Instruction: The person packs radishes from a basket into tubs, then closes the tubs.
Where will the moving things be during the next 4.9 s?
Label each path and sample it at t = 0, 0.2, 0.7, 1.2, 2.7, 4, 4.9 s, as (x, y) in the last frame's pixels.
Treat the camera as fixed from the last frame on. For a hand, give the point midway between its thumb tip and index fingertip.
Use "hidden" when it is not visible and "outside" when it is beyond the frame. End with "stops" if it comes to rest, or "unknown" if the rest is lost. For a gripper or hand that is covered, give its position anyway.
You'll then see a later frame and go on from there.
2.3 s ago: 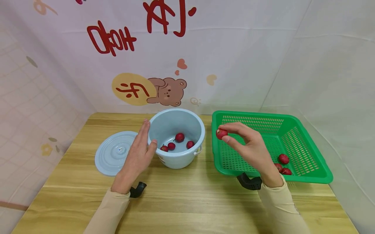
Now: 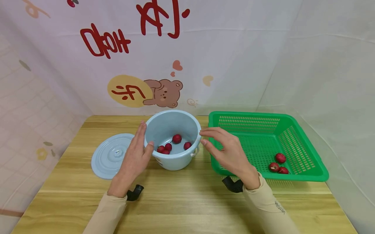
red radish with white patch: (274, 167) (274, 167) (274, 167) (274, 167) (274, 167) (274, 168) (276, 157)
right hand: (201, 140) (213, 141) (241, 141) (263, 143) (274, 159) (272, 169) (278, 157)

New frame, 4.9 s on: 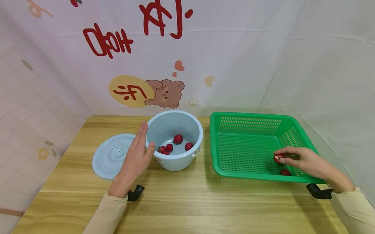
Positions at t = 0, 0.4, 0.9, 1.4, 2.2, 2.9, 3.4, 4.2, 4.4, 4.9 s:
red radish with white patch: (278, 158) (279, 154) (274, 148) (264, 144) (241, 132) (215, 129) (198, 131) (183, 132) (181, 133) (180, 136)
right hand: (279, 158) (281, 153) (277, 148) (268, 143) (244, 132) (217, 129) (198, 132) (182, 134) (179, 135) (177, 137)

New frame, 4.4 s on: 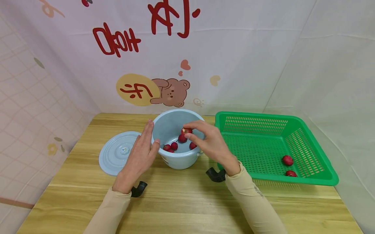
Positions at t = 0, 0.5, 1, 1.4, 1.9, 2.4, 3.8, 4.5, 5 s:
red radish with white patch: (186, 132) (185, 135) hidden hidden hidden (185, 152) stops
right hand: (184, 133) (182, 135) (182, 137) (186, 139) (211, 142) (238, 146) (285, 148) (283, 151) (282, 151)

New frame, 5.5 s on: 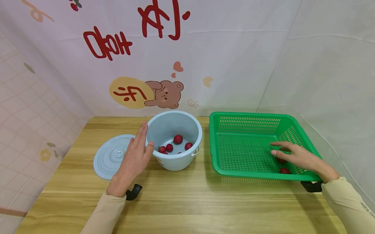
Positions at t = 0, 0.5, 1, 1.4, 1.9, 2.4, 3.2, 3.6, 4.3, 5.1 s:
large red radish: (281, 159) (278, 158) (275, 158) (275, 158) (276, 153) (281, 151) (278, 146) (268, 144) (241, 138) (206, 134)
right hand: (275, 149) (274, 153) (273, 159) (274, 161) (276, 154) (282, 152) (281, 148) (271, 145) (244, 140) (207, 136)

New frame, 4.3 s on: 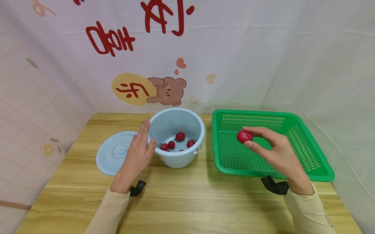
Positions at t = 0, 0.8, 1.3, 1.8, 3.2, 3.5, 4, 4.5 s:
large red radish: (244, 136) (209, 132) (193, 132) (187, 134) (179, 143) stops
right hand: (247, 139) (209, 134) (193, 135) (186, 136) (235, 139) (251, 143) (271, 152) (281, 152)

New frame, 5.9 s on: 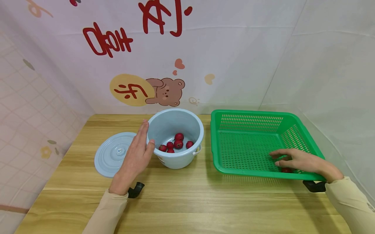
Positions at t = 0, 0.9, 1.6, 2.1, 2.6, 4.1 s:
red radish: (286, 170) (278, 168) (274, 165) (275, 159) (277, 153) (259, 143)
right hand: (275, 160) (277, 169) (274, 166) (275, 161) (279, 154) (264, 146)

